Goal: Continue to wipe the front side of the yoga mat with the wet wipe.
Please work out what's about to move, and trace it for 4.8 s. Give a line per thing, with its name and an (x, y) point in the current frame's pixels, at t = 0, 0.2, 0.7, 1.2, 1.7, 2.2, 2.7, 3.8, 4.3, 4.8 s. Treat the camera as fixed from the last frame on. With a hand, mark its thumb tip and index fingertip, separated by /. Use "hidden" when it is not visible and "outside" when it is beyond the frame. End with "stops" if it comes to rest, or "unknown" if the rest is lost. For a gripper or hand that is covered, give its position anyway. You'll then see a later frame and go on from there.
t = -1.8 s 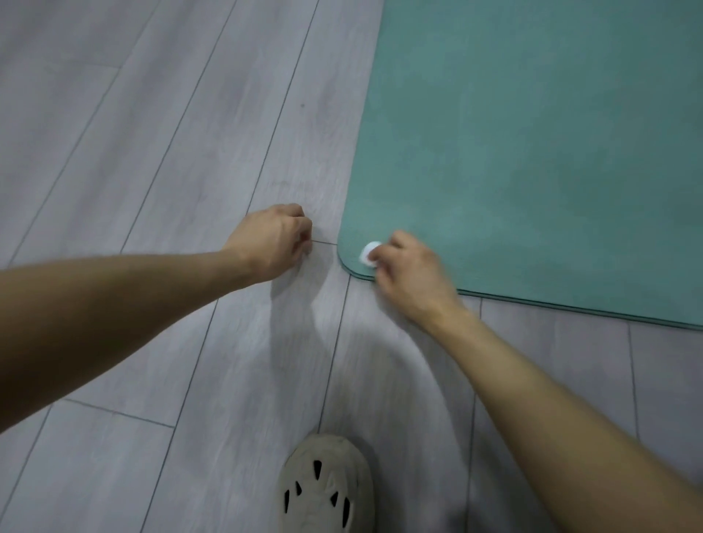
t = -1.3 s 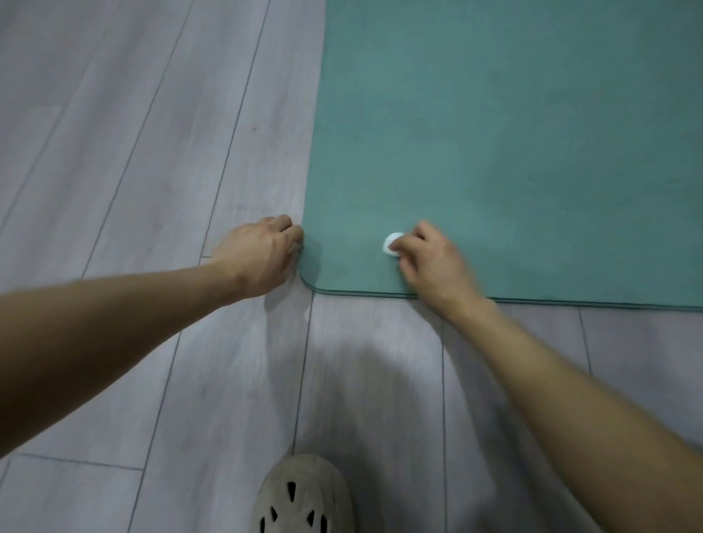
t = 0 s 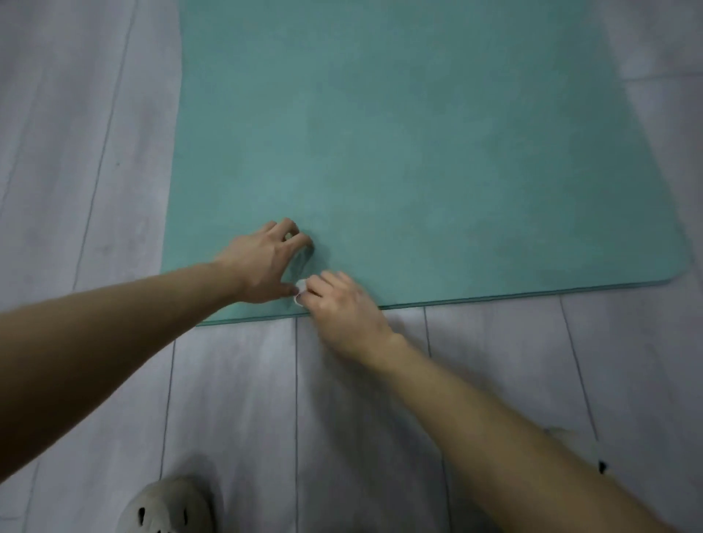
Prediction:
white wet wipe: (301, 292) (512, 239) (601, 258) (620, 225) (585, 194) (592, 117) (595, 115) (601, 134) (621, 157) (522, 177)
left hand: (303, 290)/(310, 246) (372, 272)/(377, 216) (391, 288)/(402, 221) (501, 236)/(491, 165) (498, 232)/(514, 140) (497, 232)/(517, 136) (504, 156)/(485, 138) (492, 129)/(485, 108) (491, 130)/(484, 109) (486, 129)/(483, 109)
right hand: (321, 302)/(312, 298) (524, 255)/(517, 245) (604, 277)/(598, 263) (637, 232)/(624, 225) (600, 205)/(586, 201) (611, 120)/(592, 118) (610, 119)/(597, 115) (613, 144)/(600, 140) (637, 162)/(625, 161) (534, 182)/(522, 181)

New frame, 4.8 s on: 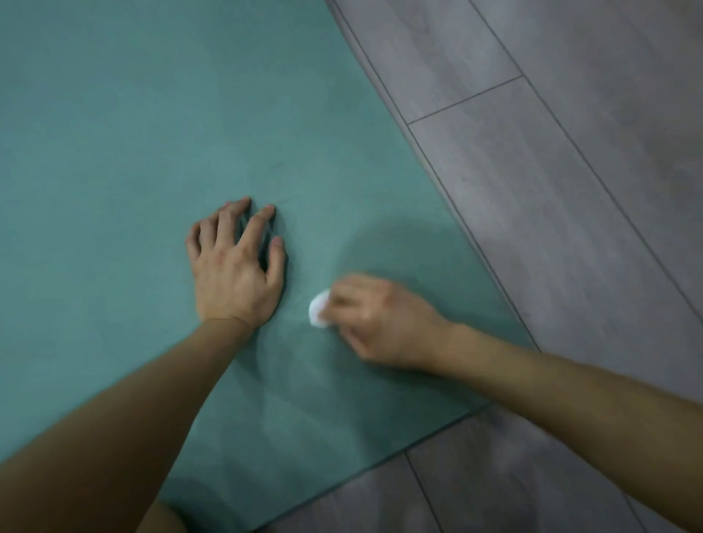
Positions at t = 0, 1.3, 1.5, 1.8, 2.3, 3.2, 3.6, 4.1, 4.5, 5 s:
white wet wipe: (320, 309) (266, 262) (278, 213) (219, 344) (228, 320) (165, 359) (143, 374) (140, 329) (200, 232) (122, 339)
left hand: (273, 235)/(262, 207) (203, 284)/(182, 255) (194, 285)/(178, 254) (191, 286)/(177, 254) (191, 285)/(177, 253) (126, 345)/(109, 315) (124, 347)/(107, 315) (117, 350)/(105, 316) (119, 350)/(82, 320) (123, 351)/(97, 325)
right hand: (336, 312)/(322, 313) (276, 272)/(267, 269) (289, 210)/(284, 210) (241, 343)/(230, 346) (250, 317)/(237, 322) (182, 356)/(178, 357) (151, 378)/(152, 377) (147, 338)/(148, 338) (203, 241)/(209, 235) (133, 348)/(130, 343)

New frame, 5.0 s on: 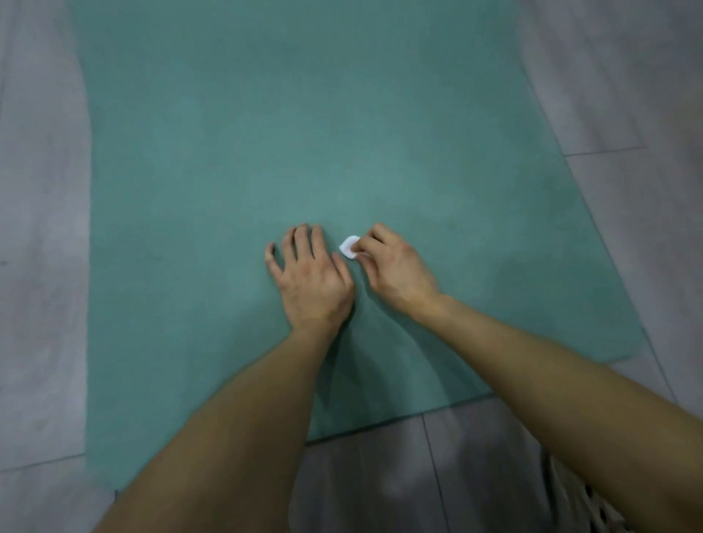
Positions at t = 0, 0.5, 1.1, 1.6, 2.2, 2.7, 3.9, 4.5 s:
white wet wipe: (350, 247) (286, 320) (303, 279) (297, 290) (307, 252) (250, 296) (298, 207) (272, 206)
left hand: (334, 260)/(314, 236) (252, 282)/(233, 262) (254, 289)/(231, 263) (256, 288)/(233, 264) (231, 289)/(226, 266) (180, 320)/(158, 300) (132, 366)/(145, 323) (150, 361)/(147, 320)
right hand: (359, 256)/(353, 252) (298, 323)/(299, 322) (316, 276)/(305, 276) (309, 288)/(300, 288) (316, 251)/(311, 252) (260, 292)/(252, 295) (304, 211)/(301, 211) (281, 217)/(275, 212)

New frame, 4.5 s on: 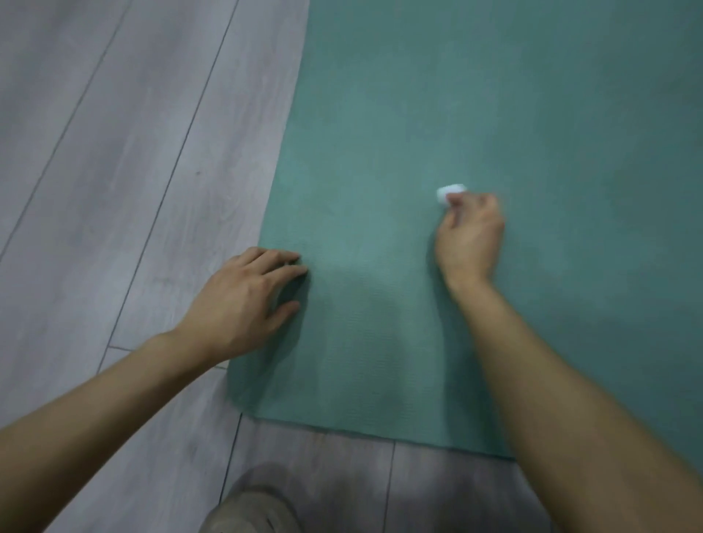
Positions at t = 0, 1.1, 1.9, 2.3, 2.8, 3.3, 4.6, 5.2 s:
white wet wipe: (450, 194) (265, 262) (267, 221) (289, 220) (279, 198) (281, 151) (278, 181) (430, 181)
left hand: (297, 305)/(303, 266) (267, 317)/(263, 273) (269, 318)/(264, 272) (269, 316)/(265, 270) (270, 317)/(265, 270) (267, 318)/(261, 274) (261, 324)/(255, 302) (325, 275)/(309, 278)
right hand: (457, 208)/(448, 200) (275, 277)/(270, 275) (277, 222)/(269, 219) (296, 203)/(295, 190) (281, 198)/(290, 193) (297, 150)/(292, 148) (300, 182)/(294, 183) (450, 182)/(435, 179)

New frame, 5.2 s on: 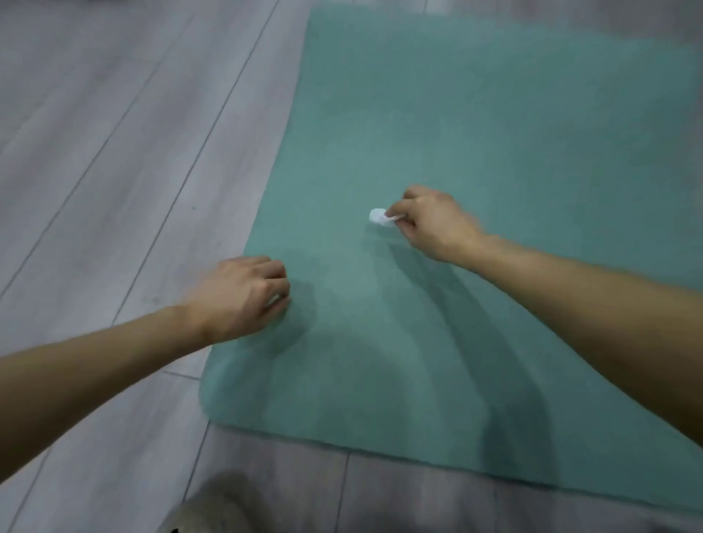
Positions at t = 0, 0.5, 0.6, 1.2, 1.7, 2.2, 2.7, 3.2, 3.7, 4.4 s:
white wet wipe: (381, 217) (605, 204) (643, 190) (657, 238) (661, 197) (655, 207) (657, 198) (658, 206) (655, 215) (671, 206)
left hand: (288, 295)/(275, 299) (478, 274)/(490, 235) (532, 285)/(533, 234) (605, 286)/(603, 204) (600, 284)/(606, 202) (615, 274)/(598, 206) (613, 244)/(600, 217) (610, 246)/(597, 219) (591, 235)/(586, 212) (588, 234)/(589, 214)
right hand: (397, 217)/(387, 215) (634, 199)/(601, 198) (673, 191)/(644, 189) (667, 242)/(661, 245) (675, 200)/(669, 204) (672, 218)/(663, 208) (675, 200)/(670, 198) (679, 209)/(669, 205) (674, 214)/(654, 215) (688, 214)/(675, 211)

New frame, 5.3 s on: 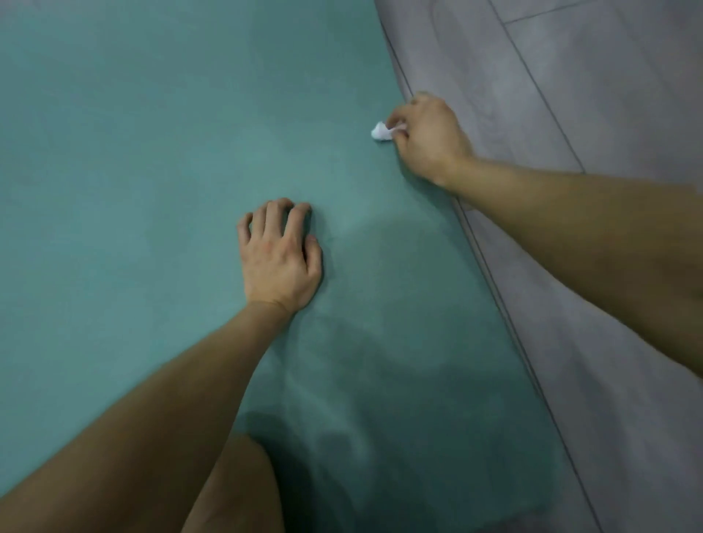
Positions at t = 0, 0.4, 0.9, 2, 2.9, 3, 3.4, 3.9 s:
white wet wipe: (383, 132) (361, 155) (377, 132) (315, 199) (310, 201) (306, 210) (362, 145) (341, 165)
left hand: (309, 233)/(303, 211) (276, 267)/(261, 248) (268, 270)/(260, 249) stops
right hand: (394, 128)/(387, 128) (374, 153)/(367, 154) (391, 131)/(388, 132) (334, 202)/(315, 192) (309, 208)/(310, 211) (308, 218)/(306, 219) (361, 139)/(361, 142) (343, 164)/(344, 158)

